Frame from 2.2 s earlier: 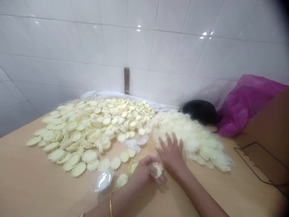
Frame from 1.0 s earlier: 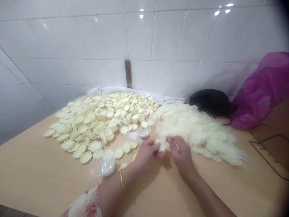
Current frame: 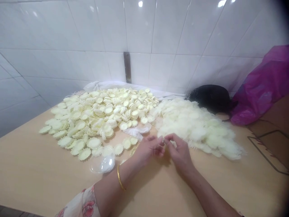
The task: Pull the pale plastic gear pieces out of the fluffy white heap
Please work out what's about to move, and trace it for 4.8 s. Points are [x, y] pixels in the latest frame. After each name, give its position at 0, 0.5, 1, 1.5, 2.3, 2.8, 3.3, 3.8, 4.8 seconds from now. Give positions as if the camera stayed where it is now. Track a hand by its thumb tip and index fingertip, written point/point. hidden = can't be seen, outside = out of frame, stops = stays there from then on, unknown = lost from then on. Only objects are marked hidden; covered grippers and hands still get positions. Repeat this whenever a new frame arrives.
left hand: [163, 136]/[161, 141] [164, 140]/[161, 145] [163, 139]/[161, 143] [164, 142]/[161, 145] [162, 141]/[160, 143] [163, 142]/[160, 143] [163, 140]/[158, 142] [162, 137]/[159, 139] [163, 140]/[158, 142]
right hand: [166, 139]/[165, 143] [164, 138]/[163, 138] [166, 135]/[171, 146] [164, 138]/[168, 147] [164, 137]/[166, 146] [164, 137]/[167, 146] [164, 140]/[162, 144] [171, 135]/[170, 140] [166, 137]/[167, 144]

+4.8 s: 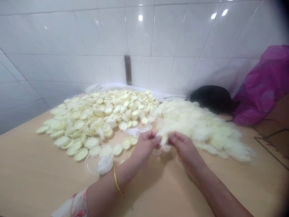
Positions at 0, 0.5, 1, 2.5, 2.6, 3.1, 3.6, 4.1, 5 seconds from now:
right hand: [168, 135]/[169, 143] [165, 140]/[170, 143] [165, 145]/[159, 144] [166, 140]/[168, 147] [166, 140]/[168, 146] [168, 136]/[169, 143] [168, 135]/[171, 144] [167, 136]/[170, 145] [168, 138]/[169, 145]

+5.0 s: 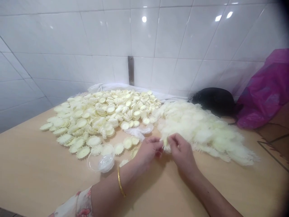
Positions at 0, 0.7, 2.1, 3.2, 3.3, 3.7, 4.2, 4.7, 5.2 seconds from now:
right hand: [170, 138]/[171, 145] [168, 141]/[169, 147] [169, 143]/[166, 147] [168, 138]/[172, 146] [169, 139]/[172, 148] [169, 136]/[172, 147] [182, 128]/[184, 139] [169, 136]/[173, 143] [173, 135]/[174, 142]

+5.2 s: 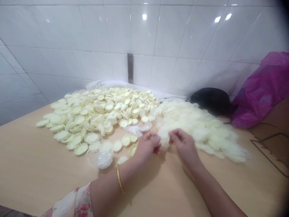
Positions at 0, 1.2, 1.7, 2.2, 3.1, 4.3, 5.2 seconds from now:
left hand: [161, 138]/[158, 138] [156, 127]/[158, 136] [163, 137]/[160, 141] [166, 141]/[160, 144] [166, 141]/[163, 144] [166, 141]/[164, 141] [162, 133]/[160, 140]
right hand: [170, 132]/[171, 138] [163, 138]/[164, 144] [167, 135]/[164, 137] [165, 135]/[167, 144] [168, 131]/[173, 143] [165, 133]/[170, 145] [163, 139]/[163, 143]

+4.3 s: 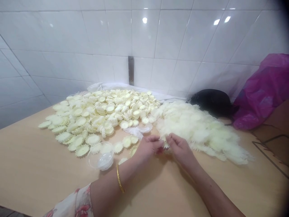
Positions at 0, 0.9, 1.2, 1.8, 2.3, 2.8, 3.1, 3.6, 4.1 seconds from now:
left hand: [167, 142]/[165, 142] [163, 134]/[161, 141] [165, 140]/[163, 142] [164, 140]/[162, 144] [164, 139]/[161, 142] [165, 139]/[164, 141] [165, 143]/[163, 145] [164, 140]/[160, 141] [164, 141]/[160, 143]
right hand: [166, 135]/[171, 146] [164, 140]/[163, 144] [168, 141]/[166, 146] [173, 137]/[171, 142] [168, 141]/[165, 145] [165, 139]/[163, 144] [167, 139]/[167, 145] [167, 140]/[165, 144] [164, 139]/[164, 145]

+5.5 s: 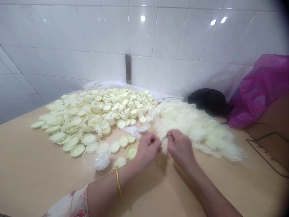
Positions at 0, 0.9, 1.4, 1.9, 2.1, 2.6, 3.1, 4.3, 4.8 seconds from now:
left hand: [161, 142]/[160, 145] [160, 137]/[157, 142] [163, 139]/[159, 144] [160, 137]/[158, 143] [160, 140]/[161, 140] [160, 132]/[160, 140] [162, 136]/[155, 142] [165, 139]/[156, 144] [165, 138]/[157, 143]
right hand: [171, 136]/[167, 139] [163, 140]/[165, 146] [164, 136]/[169, 145] [182, 127]/[185, 136] [172, 129]/[175, 138] [162, 142]/[157, 141] [166, 133]/[162, 136] [183, 125]/[183, 131] [169, 131]/[164, 137]

